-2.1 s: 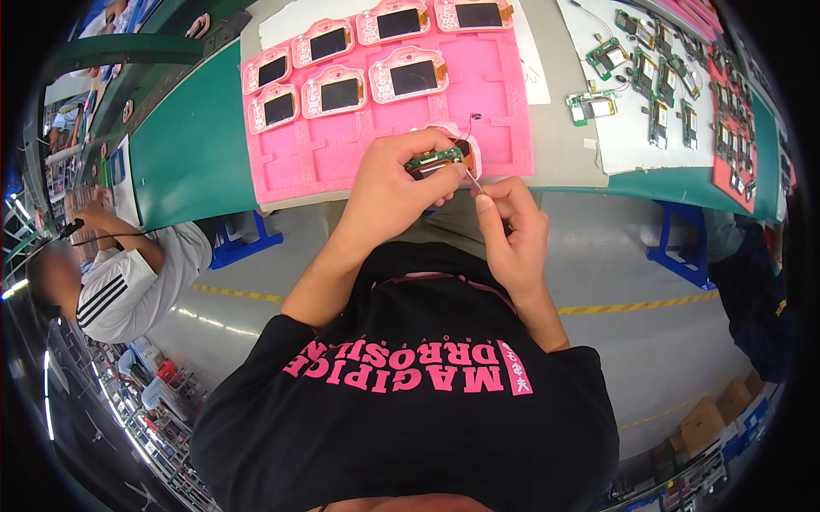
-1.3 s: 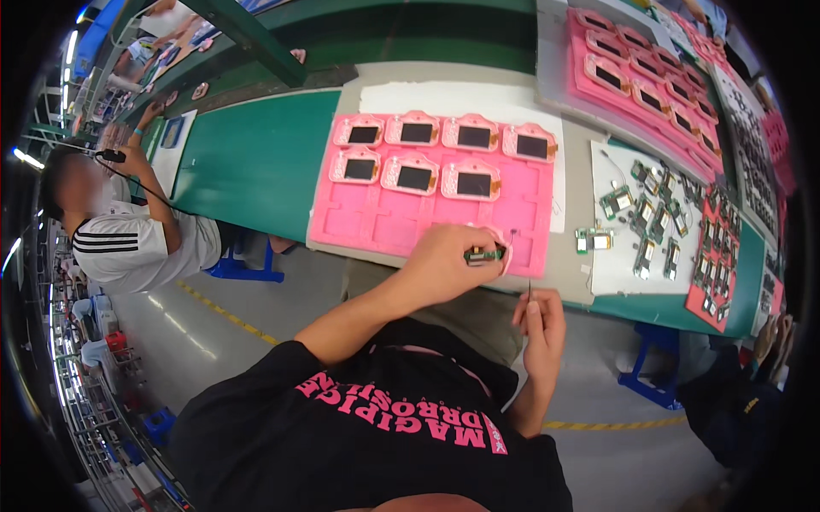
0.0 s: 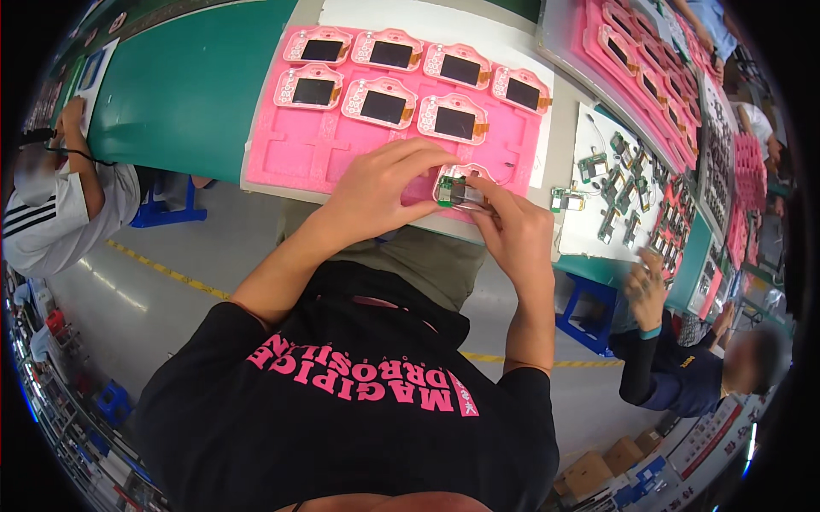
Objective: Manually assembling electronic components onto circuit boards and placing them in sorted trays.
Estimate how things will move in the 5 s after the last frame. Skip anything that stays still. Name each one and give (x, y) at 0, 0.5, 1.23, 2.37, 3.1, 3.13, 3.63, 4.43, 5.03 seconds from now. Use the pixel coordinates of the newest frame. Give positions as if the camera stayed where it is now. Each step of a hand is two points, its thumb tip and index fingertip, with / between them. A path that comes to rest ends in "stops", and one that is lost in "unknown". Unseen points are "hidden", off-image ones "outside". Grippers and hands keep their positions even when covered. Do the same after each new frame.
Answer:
metal tweezers: (477, 209) (479, 196) hidden hidden (581, 227) (583, 234) hidden hidden (477, 245)
pink casing with screen: (464, 188) (465, 189) (469, 129) outside stops
green circuit board: (460, 192) (463, 188) (466, 127) outside stops
pink casing with screen: (452, 120) (452, 120) (452, 120) (452, 120) (452, 120) (452, 120) (437, 142) (426, 183) (441, 190)
green circuit board: (569, 200) (569, 200) (569, 200) (569, 200) (569, 200) (569, 200) (570, 201) (432, 228) (455, 168)
left hand: (429, 205)/(453, 160) (434, 206)/(455, 164) (436, 149)/(451, 87) (426, 200)/(510, 129) (437, 268)/(468, 255) (436, 195)/(463, 177) (415, 166)/(426, 158) (435, 230)/(447, 239) (454, 177)/(442, 178)
right hand: (480, 211)/(476, 180) (468, 206)/(478, 174) (491, 216)/(499, 202) (495, 188)/(500, 186) (556, 225)/(562, 220) (560, 229)/(570, 220) (558, 210)/(581, 188) (440, 282)/(467, 238) (481, 242)/(456, 244)

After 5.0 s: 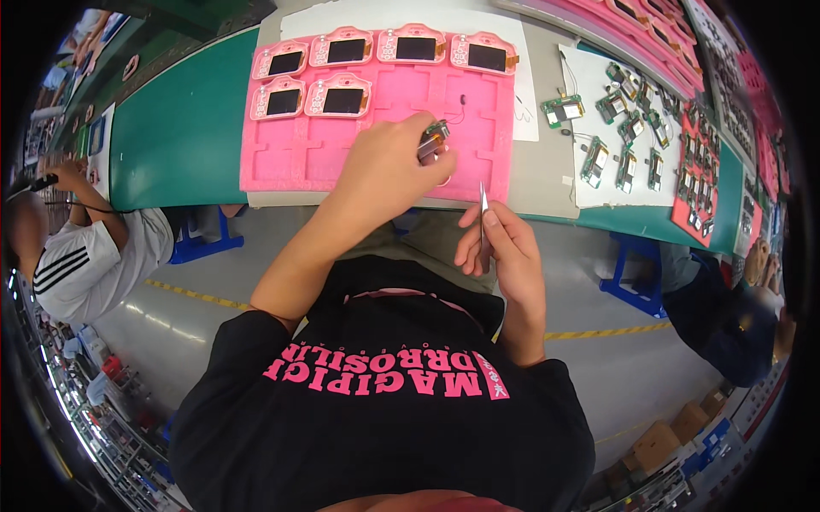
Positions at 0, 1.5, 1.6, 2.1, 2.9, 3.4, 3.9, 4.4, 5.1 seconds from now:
metal tweezers: (484, 215) (437, 197) (438, 198) (431, 195) (466, 193) (448, 226) (436, 212) (438, 191) (425, 196)
green circuit board: (432, 140) (393, 146) (396, 146) (391, 179) (428, 145) (418, 144) (415, 146) (384, 162) (391, 174)
left hand: (441, 151)/(431, 154) (405, 159)/(409, 148) (406, 161)/(411, 149) (399, 186)/(407, 179) (432, 155)/(426, 134) (427, 162)/(428, 135) (426, 166)/(427, 139) (400, 177)/(404, 154) (401, 186)/(413, 166)
right hand: (487, 212)/(462, 219) (443, 199)/(427, 221) (441, 201)/(424, 220) (440, 206)/(421, 210) (469, 206)/(446, 210) (453, 213)/(433, 226) (443, 200)/(426, 218) (436, 208)/(423, 223) (427, 220)/(419, 218)

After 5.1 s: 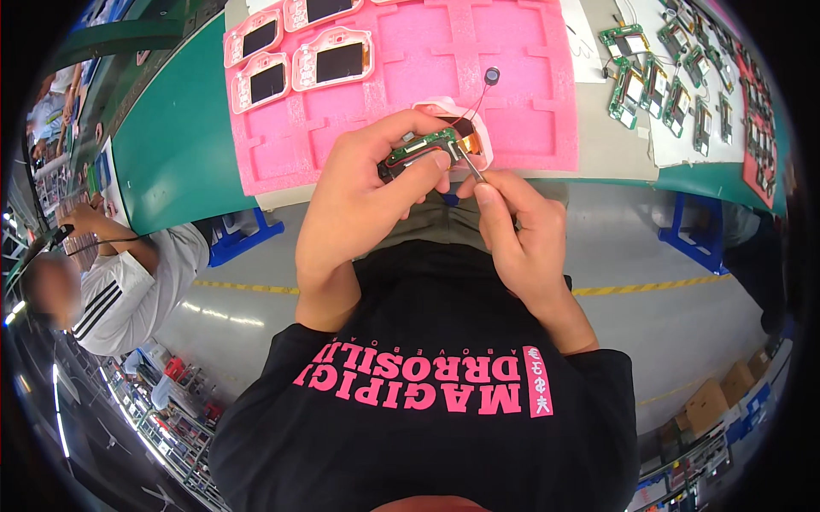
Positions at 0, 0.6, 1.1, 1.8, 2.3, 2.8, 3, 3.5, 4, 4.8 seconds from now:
metal tweezers: (471, 165) (473, 164) (474, 170) hidden hidden (498, 138) (497, 139) (495, 121) hidden hidden
pink casing with screen: (455, 132) (455, 132) (455, 132) (500, 125) (516, 149) (471, 115) (464, 116) (464, 112) outside outside
green circuit board: (420, 150) (420, 149) (420, 154) (462, 141) (491, 169) (453, 123) (445, 126) (448, 120) outside outside
green circuit board: (624, 93) (624, 93) (624, 93) (624, 93) (624, 93) (624, 93) (624, 93) (624, 93) (623, 106) (617, 123)
left hand: (438, 159)/(450, 130) (440, 159)/(454, 131) (442, 163)/(454, 134) (498, 149)/(494, 141) (489, 99)/(495, 149) (412, 132)/(414, 80) (435, 142)/(435, 87) (453, 145)/(433, 86) outside (519, 199)/(541, 167)
right hand: (478, 197)/(467, 196) (477, 197)/(468, 194) (479, 199)/(471, 198) (521, 186)/(505, 185) (506, 175)/(502, 123) (507, 139)/(476, 91) (511, 138)/(478, 94) (494, 128)/(473, 95) (613, 127)/(638, 107) (617, 157)/(628, 140)

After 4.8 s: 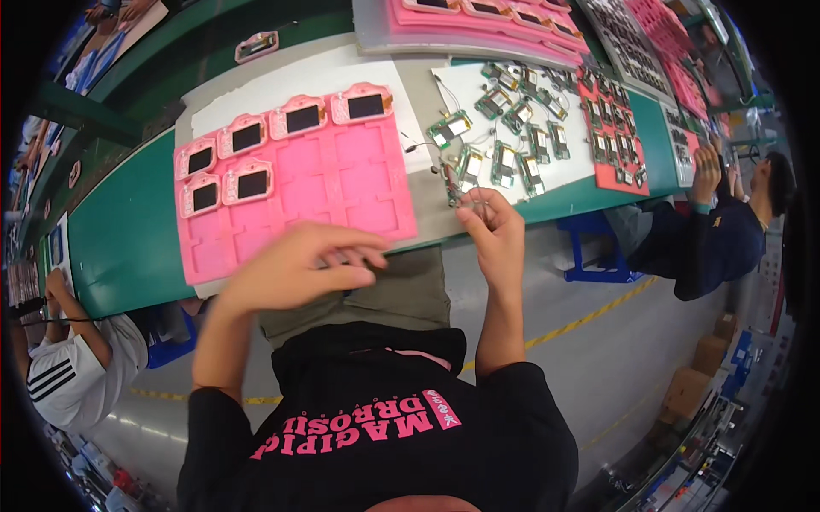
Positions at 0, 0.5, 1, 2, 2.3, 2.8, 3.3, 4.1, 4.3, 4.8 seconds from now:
metal tweezers: hidden hidden (381, 251) (392, 237) (395, 233) (387, 229) (342, 230) (331, 234) stops
pink casing with screen: (249, 183) (249, 183) (255, 180) (315, 212) (320, 214) (320, 205) (315, 213) stops
green circuit board: (455, 189) (334, 221) (242, 181) (306, 191) (298, 196) (311, 188) (306, 186) (287, 217) (287, 226) (290, 226)
left hand: (367, 259)/(385, 236) (338, 230)/(346, 230) (256, 189)/(250, 177) (326, 210)/(320, 190) (321, 198)/(322, 202) (328, 201)/(328, 201) (323, 206)/(321, 192) (302, 228)/(305, 212) (305, 233)/(309, 221) (310, 234)/(313, 225)
right hand: (456, 215)/(463, 199) (396, 287)/(397, 257) (376, 258)/(372, 242) (396, 248)/(383, 249) (391, 247)/(374, 252) (388, 242)/(366, 251) (352, 242)/(337, 262) (342, 245)/(328, 268) (342, 250)/(327, 269) (342, 256)/(334, 264)

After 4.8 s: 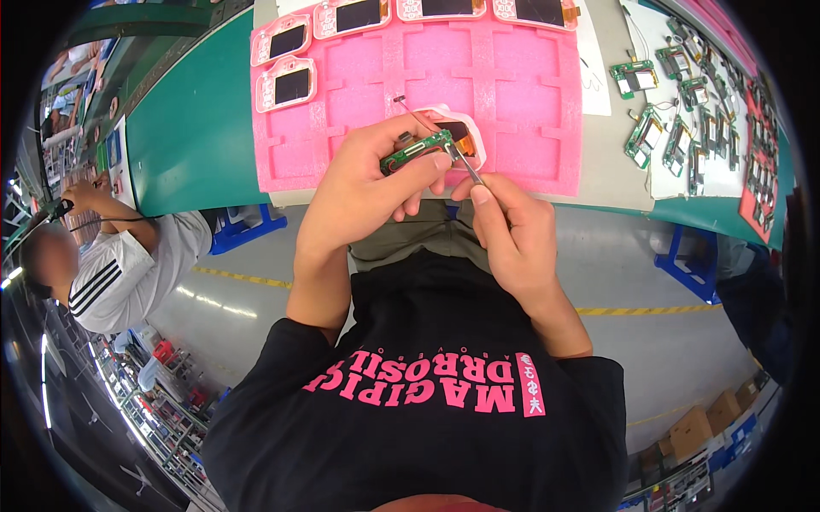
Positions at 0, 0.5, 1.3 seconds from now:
pink casing with screen: (452, 137) (452, 137) (491, 161)
green circuit board: (419, 151) (422, 158) (497, 162)
left hand: (440, 161)/(443, 147) (448, 168)/(448, 153) (483, 118)/(486, 143)
right hand: (473, 196)/(460, 201) (475, 205)/(464, 210) (512, 185)/(502, 146)

